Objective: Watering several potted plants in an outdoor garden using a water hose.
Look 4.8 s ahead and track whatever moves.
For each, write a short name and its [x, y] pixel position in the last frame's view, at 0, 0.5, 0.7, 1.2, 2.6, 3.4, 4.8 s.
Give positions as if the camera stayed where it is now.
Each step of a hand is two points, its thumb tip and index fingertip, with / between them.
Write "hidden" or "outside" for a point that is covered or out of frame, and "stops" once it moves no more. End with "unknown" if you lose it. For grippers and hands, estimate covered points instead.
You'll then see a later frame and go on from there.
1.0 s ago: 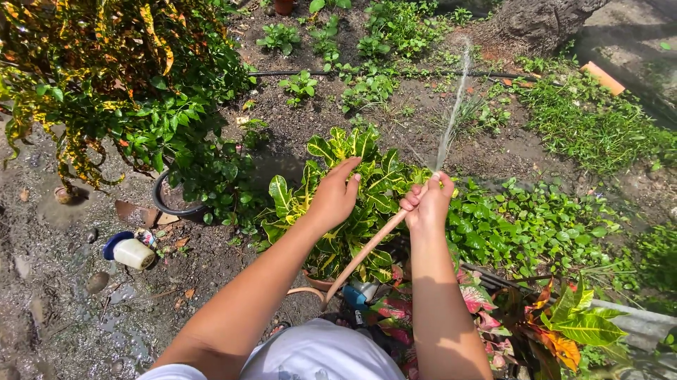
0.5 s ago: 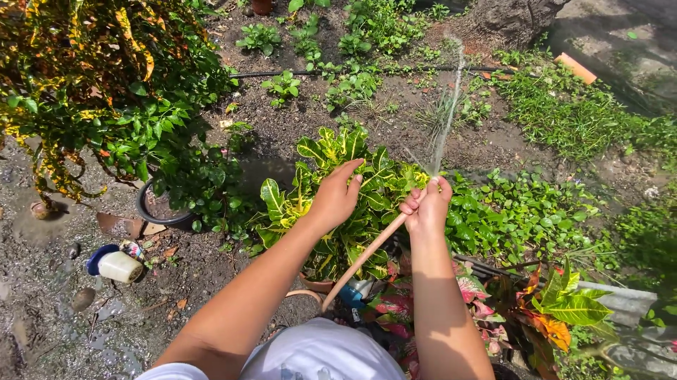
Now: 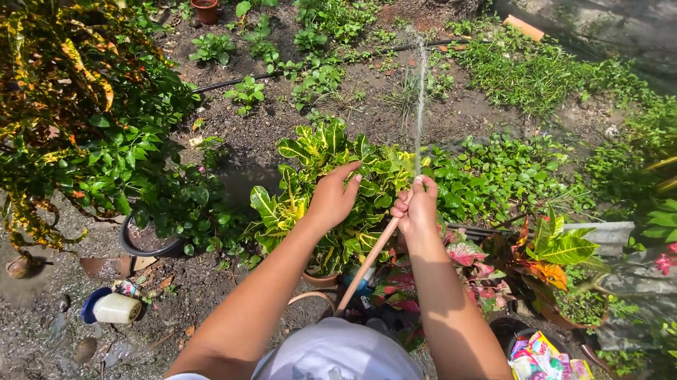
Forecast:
tan garden hose: [383, 240] [373, 281] [368, 301] [379, 338] [342, 259] [256, 240] [274, 269]
left hand: [359, 178]/[359, 162] [367, 222]/[369, 200] [362, 246]/[367, 224] [331, 257]/[331, 237] [342, 292]/[340, 295] [246, 268]/[244, 272] [262, 297]/[256, 300]
right hand: [419, 180]/[418, 178] [410, 223]/[411, 219] [397, 238]/[397, 233] [368, 266]/[359, 262] [343, 202]/[342, 201] [388, 278]/[379, 268] [424, 280]/[418, 271]

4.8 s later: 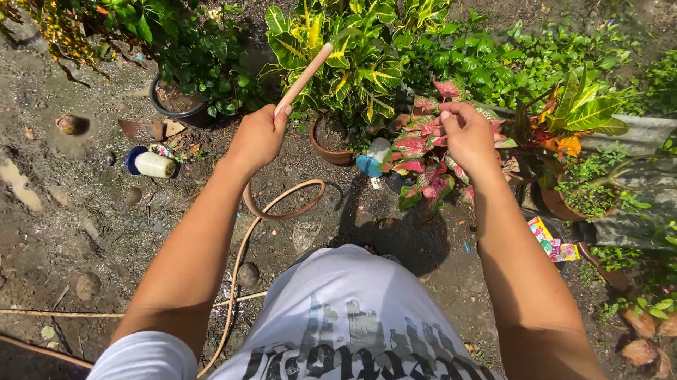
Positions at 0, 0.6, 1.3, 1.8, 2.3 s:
tan garden hose: [299, 84] [309, 101] [288, 62] [329, 93] [406, 134]
left hand: [288, 107]/[282, 119] [295, 125]/[288, 137] [281, 85]/[273, 102] [315, 118]/[306, 131] [388, 150]/[371, 157]
right hand: [444, 113]/[438, 109] [442, 119]/[437, 115] [445, 134]/[439, 128] [457, 152]/[451, 147] [504, 191]/[497, 184]

